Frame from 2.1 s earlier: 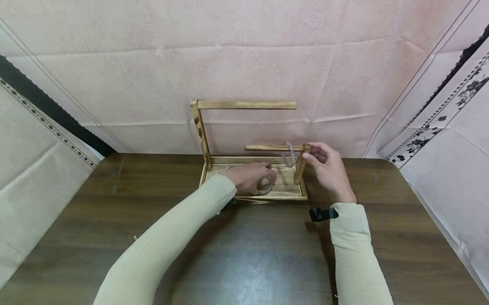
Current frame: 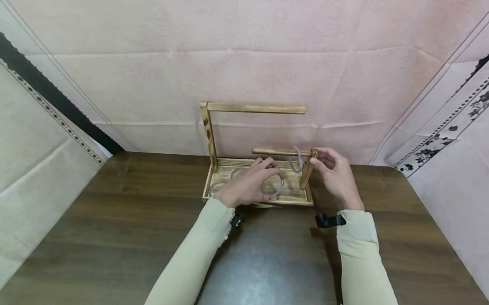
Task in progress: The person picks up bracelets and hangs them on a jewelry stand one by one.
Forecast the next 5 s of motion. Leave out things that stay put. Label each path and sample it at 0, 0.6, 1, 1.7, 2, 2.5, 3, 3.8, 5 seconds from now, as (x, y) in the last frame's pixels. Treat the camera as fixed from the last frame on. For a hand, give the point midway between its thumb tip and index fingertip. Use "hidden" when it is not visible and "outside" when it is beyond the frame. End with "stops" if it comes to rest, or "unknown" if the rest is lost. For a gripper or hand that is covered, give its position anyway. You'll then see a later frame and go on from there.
translucent pale pink bangle: (273, 185) (267, 183) (267, 179) (264, 173) (263, 171) (262, 167) (262, 165) (261, 162) (266, 161)
left hand: (277, 189) (273, 187) (271, 181) (268, 176) (267, 175) (265, 171) (265, 166) (264, 161) (269, 163)

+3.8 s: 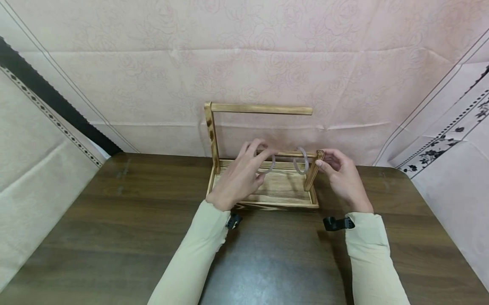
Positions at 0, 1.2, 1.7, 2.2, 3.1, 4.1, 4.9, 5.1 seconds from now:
translucent pale pink bangle: (266, 164) (271, 163) (275, 164) (277, 164) (284, 165) (282, 162) stops
left hand: (269, 163) (275, 164) (278, 166) (281, 167) (287, 166) (285, 160) (251, 137) (241, 134)

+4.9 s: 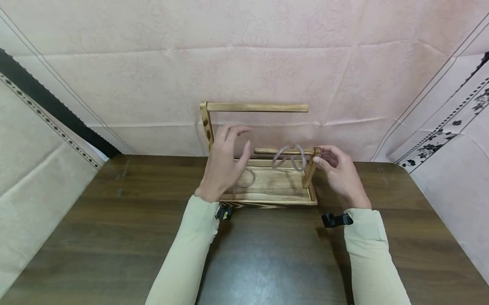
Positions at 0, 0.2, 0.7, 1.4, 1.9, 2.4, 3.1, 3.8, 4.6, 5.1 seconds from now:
left hand: (248, 135) (237, 133) (208, 125) (208, 137) (209, 145) (210, 147) (211, 147) stops
right hand: (313, 154) (313, 154) (313, 154) (314, 154) (313, 154) (313, 153) (312, 149) (307, 155) (291, 166) (281, 172)

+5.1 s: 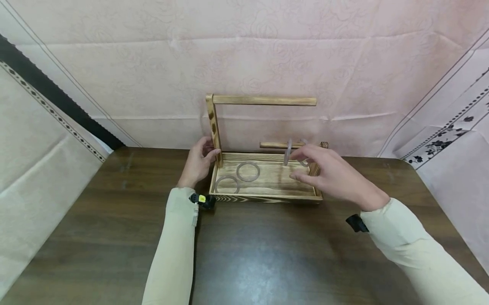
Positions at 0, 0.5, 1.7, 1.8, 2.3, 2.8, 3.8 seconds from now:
right hand: (288, 167) (281, 179) (256, 188) (255, 188) (249, 189) (243, 190) (238, 187)

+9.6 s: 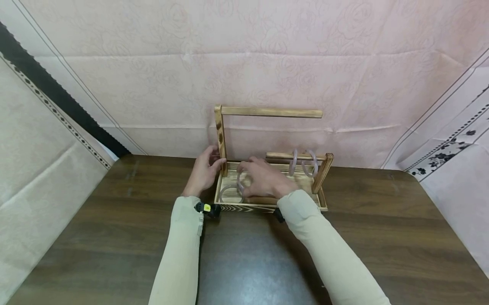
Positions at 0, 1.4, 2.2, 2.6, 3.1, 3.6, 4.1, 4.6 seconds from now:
translucent pale pink bangle: (244, 184) (243, 179) (242, 178) (243, 173) (252, 162) (263, 151) (273, 142) (291, 145)
left hand: (223, 155) (223, 155) (223, 155) (223, 156) (223, 156) (222, 157) (223, 157) (223, 166)
right hand: (237, 185) (236, 180) (232, 180) (234, 175) (243, 163) (253, 152) (265, 142) (283, 143)

